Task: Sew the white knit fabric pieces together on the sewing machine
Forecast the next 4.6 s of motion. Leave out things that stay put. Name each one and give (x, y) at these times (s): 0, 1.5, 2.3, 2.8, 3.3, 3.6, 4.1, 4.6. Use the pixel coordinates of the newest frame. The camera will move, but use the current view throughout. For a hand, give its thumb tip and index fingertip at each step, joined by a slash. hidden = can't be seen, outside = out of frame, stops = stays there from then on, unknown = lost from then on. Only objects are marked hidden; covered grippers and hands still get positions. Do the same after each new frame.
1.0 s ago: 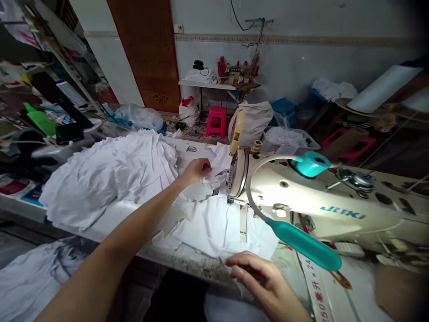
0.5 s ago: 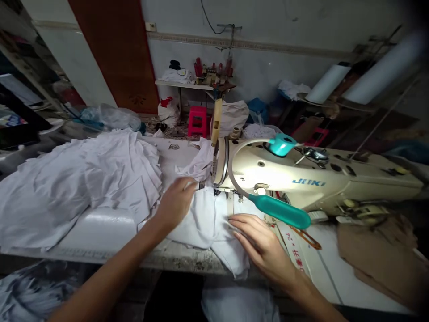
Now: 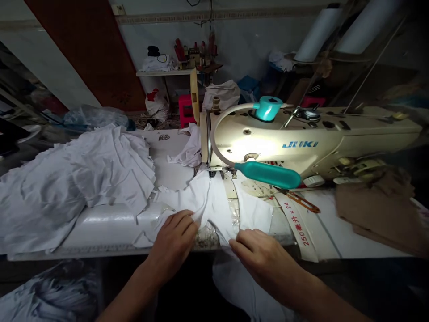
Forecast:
white knit fabric piece: (214, 206) (215, 216) (214, 222) (214, 206) stops
right hand: (241, 251)/(235, 255) (210, 259)/(212, 258) (212, 264)/(214, 281) (241, 238)/(230, 230) (235, 236)/(226, 228) (235, 236)/(228, 230) (230, 230)/(222, 224) (228, 247)/(224, 241)

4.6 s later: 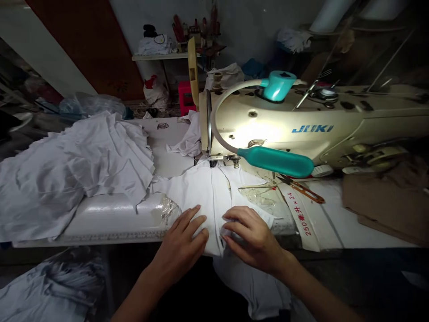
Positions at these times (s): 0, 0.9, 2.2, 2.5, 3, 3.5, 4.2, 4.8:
white knit fabric piece: (211, 199) (214, 198) (209, 200) (209, 200) (214, 200) (216, 198) (214, 190) (208, 195)
left hand: (201, 236)/(207, 234) (213, 208)/(218, 207) (202, 221)/(203, 217) (195, 215)/(196, 220) (210, 202)/(214, 195) (212, 199)/(215, 194) (205, 214)/(215, 201) (204, 189)/(211, 179)
right hand: (228, 237)/(224, 230) (231, 225)/(225, 218) (231, 229)/(221, 220) (231, 229)/(221, 221) (232, 229)/(221, 221) (232, 228)/(222, 221) (224, 225)/(217, 207) (214, 199)/(211, 185)

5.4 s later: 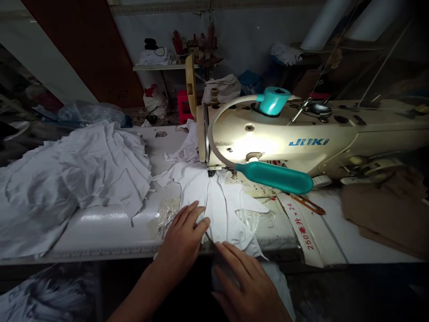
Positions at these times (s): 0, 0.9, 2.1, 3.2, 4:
left hand: (194, 230)/(209, 223) (186, 241)/(198, 249) (210, 219)/(213, 217) (213, 235)/(218, 232) (214, 245)/(220, 242)
right hand: (222, 282)/(215, 266) (223, 229)/(217, 228) (229, 238)/(224, 234) (229, 231)/(219, 223) (227, 238)/(214, 225)

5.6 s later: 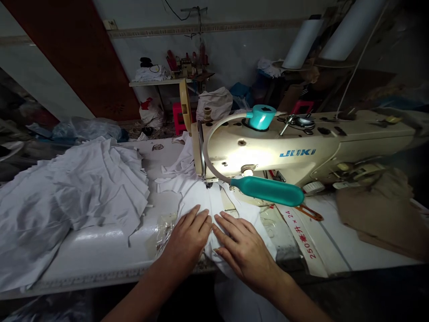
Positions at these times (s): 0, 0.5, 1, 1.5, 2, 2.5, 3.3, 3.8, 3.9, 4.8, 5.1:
white knit fabric piece: (211, 206) (209, 202) (213, 199) (201, 203) (206, 204) (208, 210) (210, 213) stops
left hand: (205, 228)/(212, 218) (198, 215)/(209, 206) (198, 210)/(212, 203) (168, 225)/(175, 215) (189, 224)/(208, 216) (186, 236)/(199, 237) (208, 214)/(205, 208) (207, 211)/(208, 209) (206, 212)/(210, 211) stops
right hand: (220, 246)/(211, 228) (213, 228)/(208, 209) (213, 234)/(208, 215) (233, 236)/(225, 211) (224, 244)/(225, 248) (223, 228)/(223, 227) (214, 206)/(210, 205) (216, 207)/(213, 209) (218, 210)/(214, 208) (217, 264)/(216, 241) (216, 272)/(213, 246)

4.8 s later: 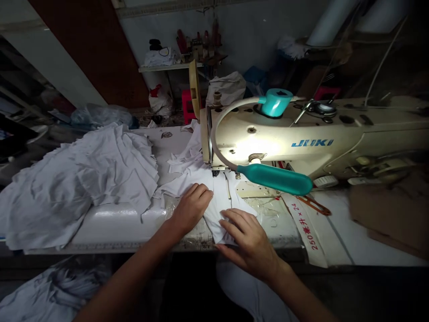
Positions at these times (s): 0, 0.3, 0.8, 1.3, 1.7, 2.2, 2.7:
right hand: (218, 244)/(219, 224) (217, 251)/(216, 229) (218, 248)/(214, 226) (219, 253)/(218, 231) (216, 235)/(215, 210) (220, 233)/(217, 213) (220, 234)/(219, 212)

